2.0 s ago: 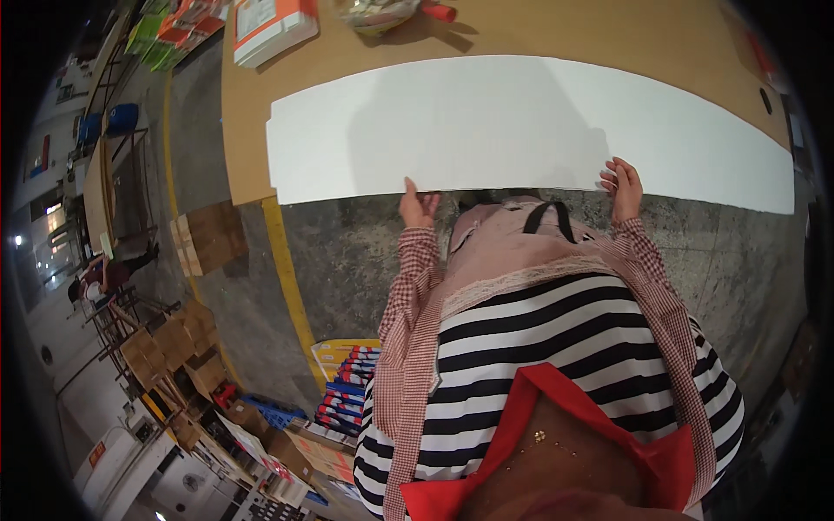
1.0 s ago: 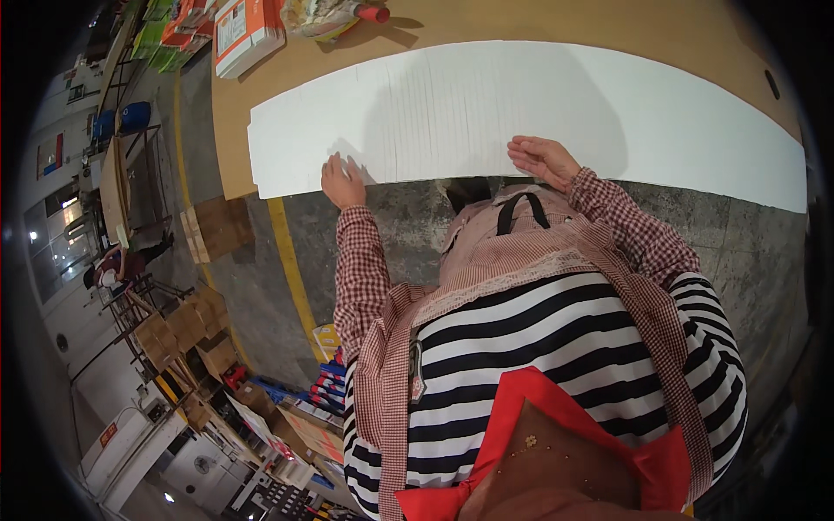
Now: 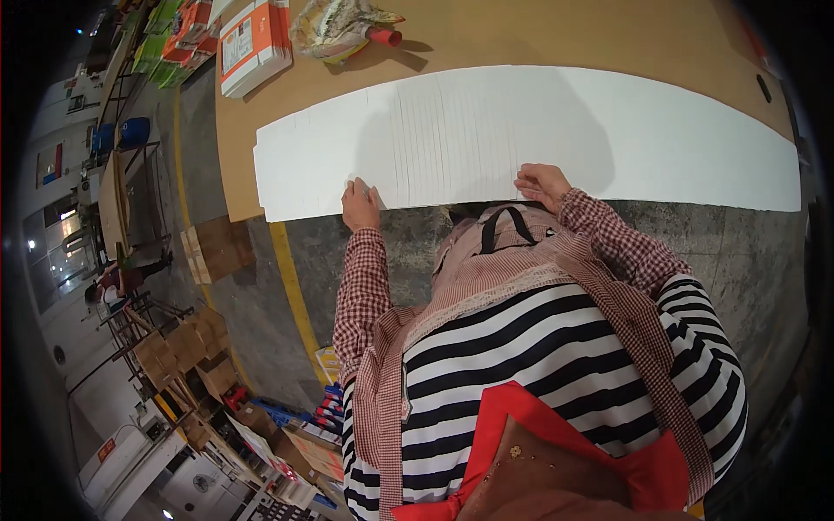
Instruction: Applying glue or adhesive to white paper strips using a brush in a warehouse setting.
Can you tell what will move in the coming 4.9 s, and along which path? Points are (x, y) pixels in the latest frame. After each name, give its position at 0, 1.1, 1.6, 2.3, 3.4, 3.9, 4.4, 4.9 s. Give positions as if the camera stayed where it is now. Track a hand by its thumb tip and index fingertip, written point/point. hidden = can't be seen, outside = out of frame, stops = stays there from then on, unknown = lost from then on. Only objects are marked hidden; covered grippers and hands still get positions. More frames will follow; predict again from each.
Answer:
stack of white paper strips: (502, 134) (506, 134) (510, 132) (504, 133) (507, 131) (510, 131) (482, 131) (491, 130)
left hand: (372, 189)/(357, 180) (374, 187)/(358, 178) (372, 187)/(357, 178) (373, 190)/(357, 179) (373, 188)/(356, 178) (368, 188)/(355, 175) (419, 208)/(431, 211) (469, 183)/(485, 180)
right hand: (522, 165)/(520, 173) (510, 180)/(519, 192) (504, 178)/(516, 191) (529, 181)/(530, 173) (514, 167)/(520, 178) (534, 182)/(534, 182) (478, 65)/(478, 42) (475, 61)/(478, 54)

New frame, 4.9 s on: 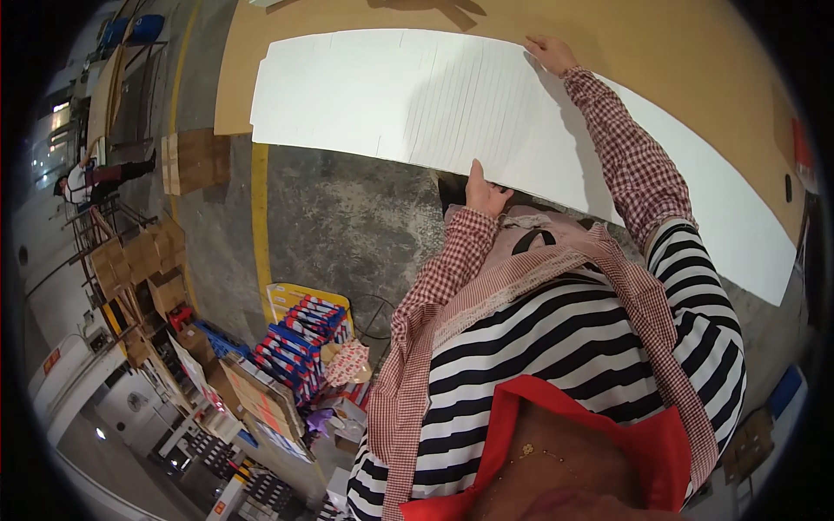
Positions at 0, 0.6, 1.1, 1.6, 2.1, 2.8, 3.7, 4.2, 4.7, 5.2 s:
stack of white paper strips: (515, 115) (499, 119) (495, 113) (496, 114) (489, 110) (491, 110) (482, 110) (475, 109) stops
left hand: (475, 159)/(491, 162) (477, 158)/(494, 147) (405, 185)/(383, 179) (374, 138)/(365, 113) (371, 125)/(373, 107) (372, 127)/(378, 105) (370, 128)/(378, 103) (376, 129)/(384, 106) (381, 126)/(386, 105) unknown
right hand: (522, 43)/(526, 37) (502, 62)/(500, 49) (521, 65)/(524, 46) (486, 131)/(482, 121) (473, 123)/(468, 123) (459, 126)/(462, 137) (470, 126)/(471, 130) (444, 114)/(442, 108) (443, 103)/(444, 105) (430, 112)/(433, 121)

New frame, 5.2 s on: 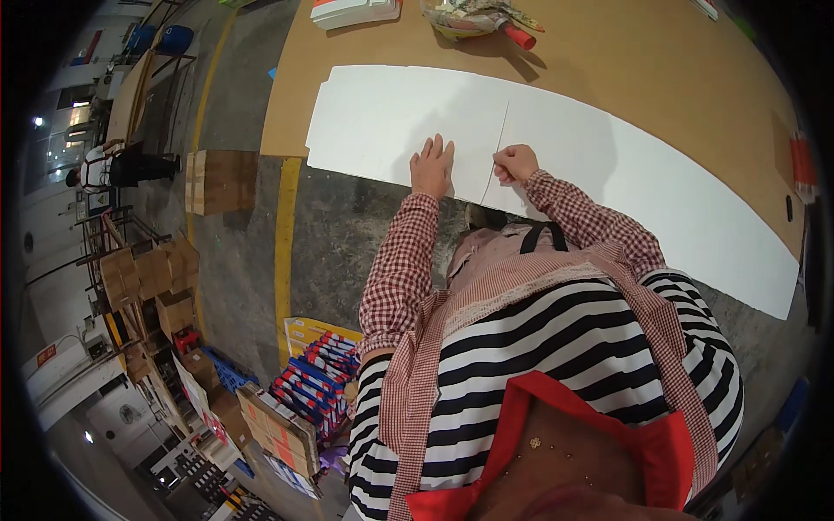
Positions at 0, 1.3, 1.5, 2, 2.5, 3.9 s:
stack of white paper strips: (532, 154) (524, 151) (523, 150) (525, 148) (541, 155) (554, 159)
right hand: (495, 154)/(496, 164) (486, 163)/(485, 162) (481, 161)/(480, 164) (476, 165)/(477, 176) (475, 166)/(479, 179) (530, 195)/(530, 206)

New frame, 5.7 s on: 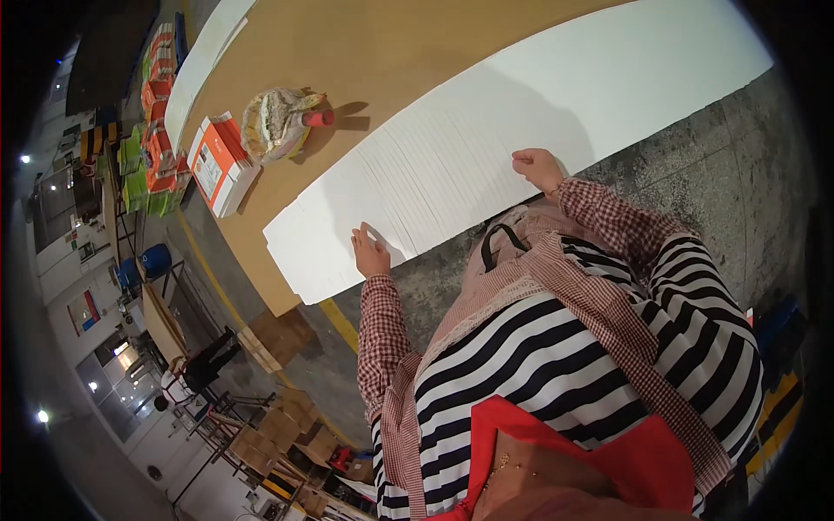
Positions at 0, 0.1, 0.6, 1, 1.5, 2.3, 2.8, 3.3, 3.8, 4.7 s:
stack of white paper strips: (476, 150) (472, 150) (473, 148) (473, 151) (486, 144) (487, 145) (497, 134) (470, 147) stops
red-handled glue brush: (304, 119) (304, 119) (304, 119) (304, 119) (304, 119) (304, 119) (304, 119) (304, 119) (284, 128) outside
plastic-wrapped glue container: (274, 125) (274, 125) (274, 125) (274, 125) (274, 125) (274, 125) (274, 125) (274, 125) (274, 125) outside
left hand: (375, 244)/(362, 224) (375, 244)/(362, 224) (374, 242)/(362, 221) (376, 242)/(363, 221) (376, 244)/(364, 223) (430, 106)/(430, 82) (432, 88)/(437, 81) (374, 131)/(372, 127) (302, 103)/(311, 106) (462, 18)/(466, 28)
right hand: (512, 163)/(513, 156) (504, 157)/(508, 160) (499, 172)/(520, 173) (500, 172)/(518, 174) (531, 228)/(527, 222) (559, 177)/(546, 184) (579, 158)/(546, 178) (460, 74)/(448, 81) (527, 137)/(518, 138) (483, 9)/outside

